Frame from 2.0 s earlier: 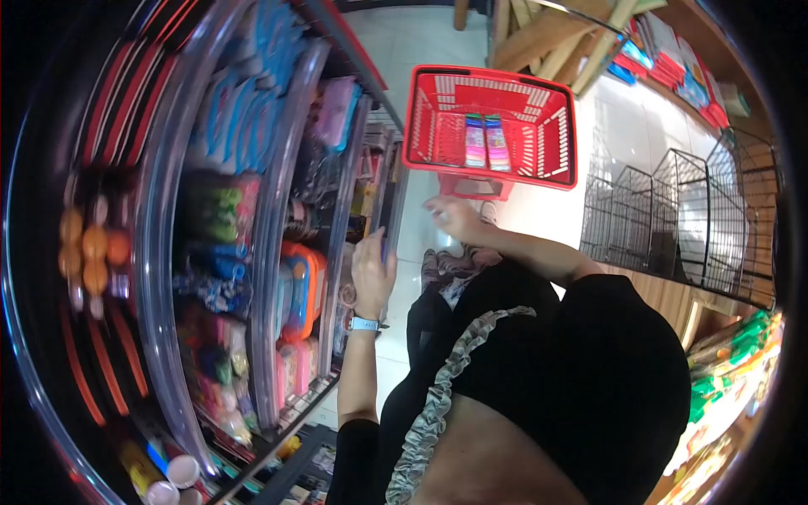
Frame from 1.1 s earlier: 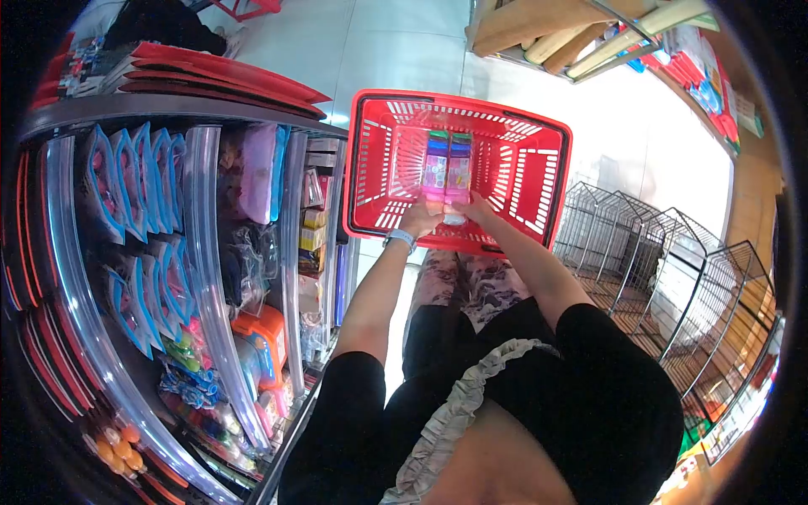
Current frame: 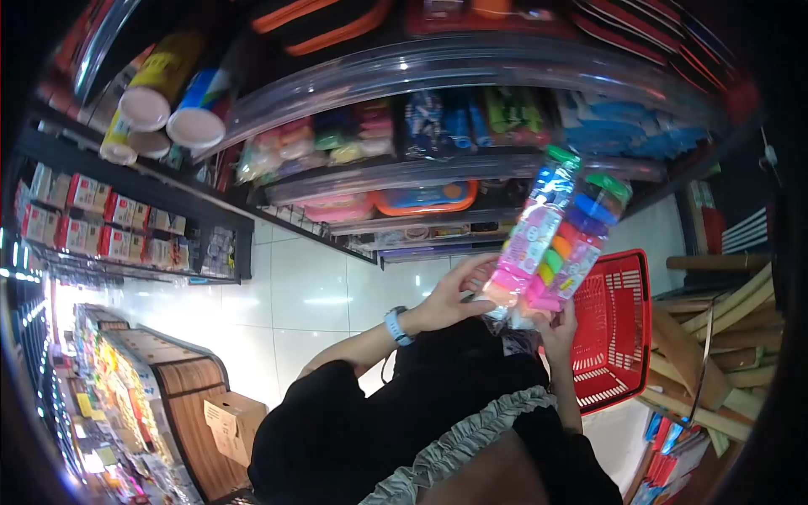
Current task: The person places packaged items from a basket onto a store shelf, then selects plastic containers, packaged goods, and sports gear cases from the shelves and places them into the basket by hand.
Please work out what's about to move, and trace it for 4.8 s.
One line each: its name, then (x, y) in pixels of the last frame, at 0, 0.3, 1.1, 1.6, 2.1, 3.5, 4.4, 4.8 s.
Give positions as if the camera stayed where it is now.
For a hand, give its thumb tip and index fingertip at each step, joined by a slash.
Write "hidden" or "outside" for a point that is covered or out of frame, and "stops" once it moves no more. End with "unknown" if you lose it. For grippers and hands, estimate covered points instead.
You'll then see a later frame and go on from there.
colorful clay pack: (532, 231) (381, 216) (256, 148) (266, 140) (256, 134) (256, 134) hidden hidden
colorful clay pack: (572, 250) (431, 214) (299, 127) (284, 135) (292, 125) (292, 125) hidden hidden
pink lidded plastic box: (331, 202) (331, 202) (331, 202) (331, 202) (331, 202) (327, 204) (429, 246) (557, 271)
left hand: (491, 308)/(496, 256) (370, 301)/(350, 252) (239, 167)/(219, 155) (234, 154)/(220, 139) (328, 268)/(321, 254) (314, 203)/(318, 202) (404, 269)/(405, 266) (539, 277)/(535, 274)
right hand: (534, 314)/(554, 283) (430, 291)/(438, 250) (292, 112)/(317, 93) (275, 119)/(297, 92) (380, 246)/(380, 237) (434, 298)/(436, 291) (474, 268)/(468, 263) (577, 314)/(572, 302)

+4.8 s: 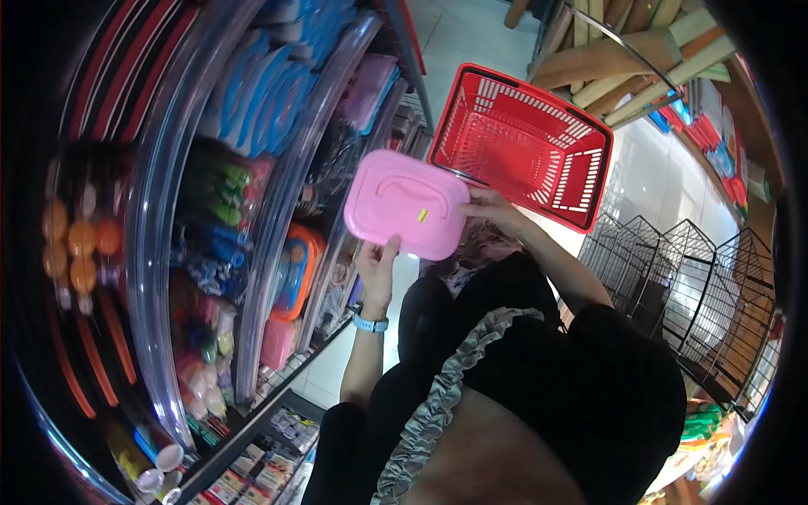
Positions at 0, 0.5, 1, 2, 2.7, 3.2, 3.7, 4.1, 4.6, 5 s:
pink lidded plastic box: (407, 205) (487, 131) (487, 138) (476, 145) (476, 145) (476, 145) hidden hidden hidden hidden
pink lidded plastic box: (278, 342) (278, 342) (278, 342) (282, 344) (319, 359) (383, 245) (493, 126) (476, 134) stops
left hand: (394, 238)/(393, 236) (458, 151)/(460, 150) (408, 219)/(412, 218) (275, 340)/(279, 335) (324, 380)/(327, 377) (373, 269)/(375, 267) (470, 158)/(458, 147) (421, 197)/(414, 191) (284, 285)/(292, 276) (269, 297)/(277, 290)
right hand: (462, 207)/(450, 200) (525, 144)/(522, 149) (503, 154)/(502, 159) (399, 217)/(401, 216) (344, 310)/(345, 308) (405, 222)/(409, 217) (520, 128)/(517, 139) (497, 135)/(498, 142) (500, 129)/(501, 124) (415, 164)/(408, 160)

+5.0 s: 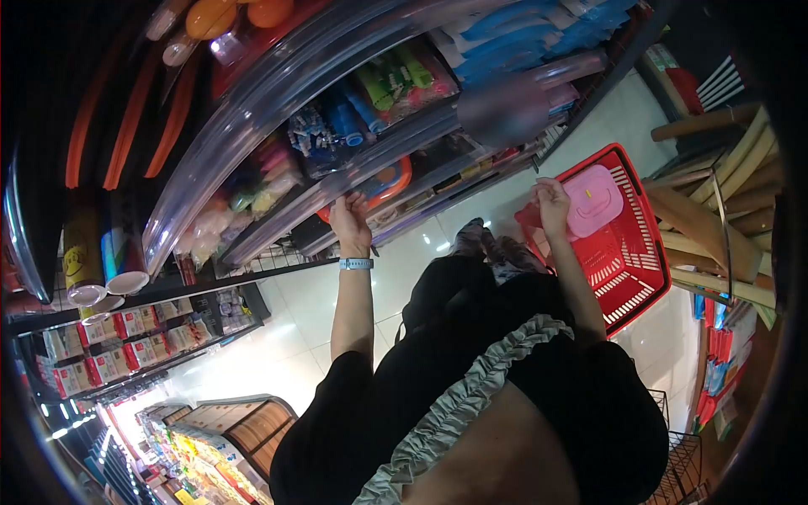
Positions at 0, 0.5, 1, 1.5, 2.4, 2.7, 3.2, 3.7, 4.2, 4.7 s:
blue box with clear lid: hidden hidden hidden (345, 204) (373, 224) (418, 223) (538, 216) (618, 239) (623, 257) (604, 252)
left hand: (336, 192)/(348, 191) (312, 194)/(313, 192) (314, 199)/(311, 194) (330, 214)/(327, 215) (353, 257)/(337, 243) (394, 260)/(366, 227) (503, 249)/(490, 186) (592, 224)/(594, 204) (556, 207)/(556, 202) (526, 203)/(526, 199)
right hand: (541, 187)/(538, 179) (474, 184)/(471, 173) (376, 175)/(374, 161) (384, 198)/(386, 184) (424, 217)/(418, 196) (469, 235)/(456, 194) (576, 263)/(580, 208) (632, 277)/(623, 258) (627, 281)/(615, 275) (601, 257)/(590, 253)

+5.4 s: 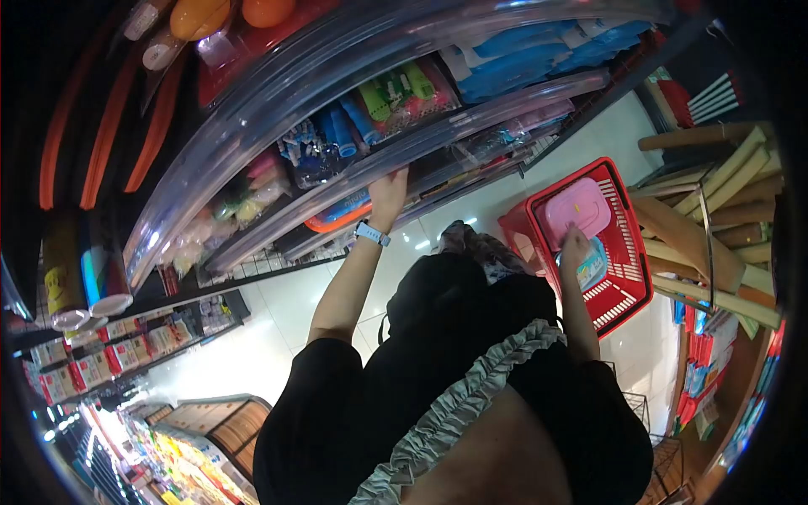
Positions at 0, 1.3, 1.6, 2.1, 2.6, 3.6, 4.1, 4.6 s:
round clear tub with blue lid: hidden hidden (445, 170) (486, 210) (613, 247) (601, 258) stops
left hand: (403, 163)/(396, 155) (424, 154)/(418, 147) (440, 188)/(420, 164) (491, 235)/(472, 203) (620, 271)/(616, 238) (598, 269)/(595, 257) (511, 233)/(513, 229) (443, 137)/(439, 133)
right hand: (571, 224)/(564, 238) (430, 144)/(439, 137) (444, 173)/(454, 158) (503, 225)/(506, 202) (636, 266)/(631, 251) (611, 262)/(614, 257) (621, 264)/(628, 261) (510, 133)/(530, 112)

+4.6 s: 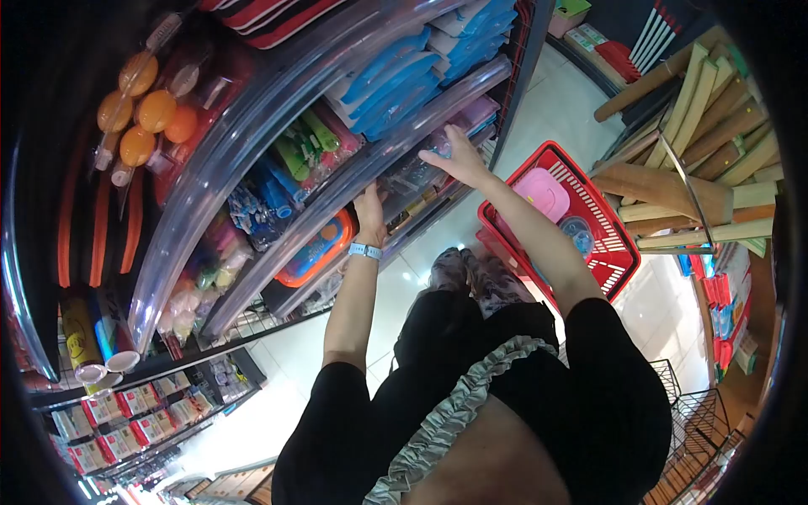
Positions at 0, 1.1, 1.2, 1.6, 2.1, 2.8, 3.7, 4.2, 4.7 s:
bunch of dark wrapped sports gear packs: (410, 177) (453, 203) (465, 205) (540, 216) (580, 273) (583, 272) (583, 283) stops
left hand: (371, 176)/(371, 173) (439, 234)/(443, 224) (453, 244)/(456, 234) (518, 261)/(522, 247) (572, 282)/(571, 265) (590, 281)/(590, 274) (448, 209)/(447, 207) (379, 171)/(372, 168) (375, 192)/(368, 173)
right hand: (427, 153)/(444, 127) (495, 237)/(486, 218) (513, 247)/(506, 226) (569, 281)/(564, 263) (579, 320)/(581, 319) (603, 274)/(610, 265) (561, 253)/(560, 251) (409, 147)/(415, 137) (395, 153)/(403, 138)

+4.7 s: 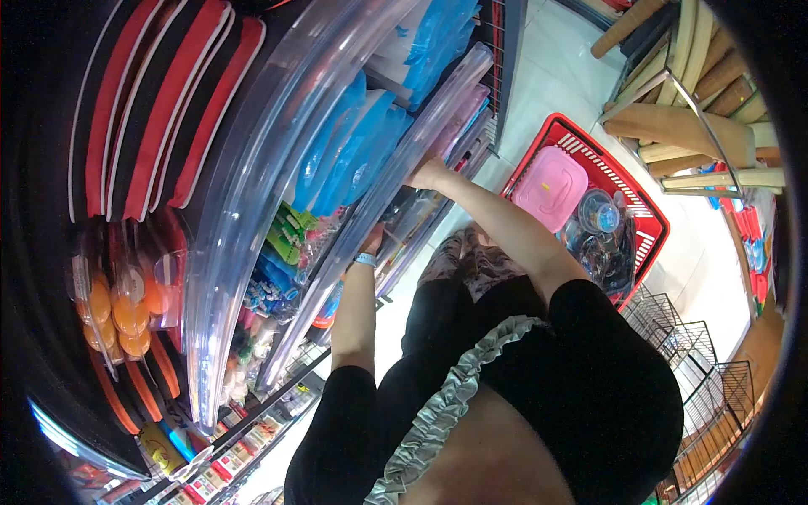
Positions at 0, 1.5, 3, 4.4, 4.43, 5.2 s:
black wrapped sports gear pack: hidden (631, 250) (608, 273) hidden hidden hidden
dark green sports gear pack: hidden (503, 204) (629, 248) (626, 241) stops
purple pouch of colorful pieces: (465, 116) (465, 116) (465, 116) (454, 119) (453, 121) (520, 189)
left hand: (380, 214)/(367, 197) (509, 262)/(500, 245) (579, 256)/(570, 257) (431, 152)/(432, 153) (430, 152)/(432, 153) (458, 199)/(466, 194)
right hand: (388, 177)/(392, 153) (638, 296)/(632, 286) (624, 240)/(637, 224) (489, 163)/(490, 151) (484, 157)/(486, 146) (553, 187)/(545, 173)

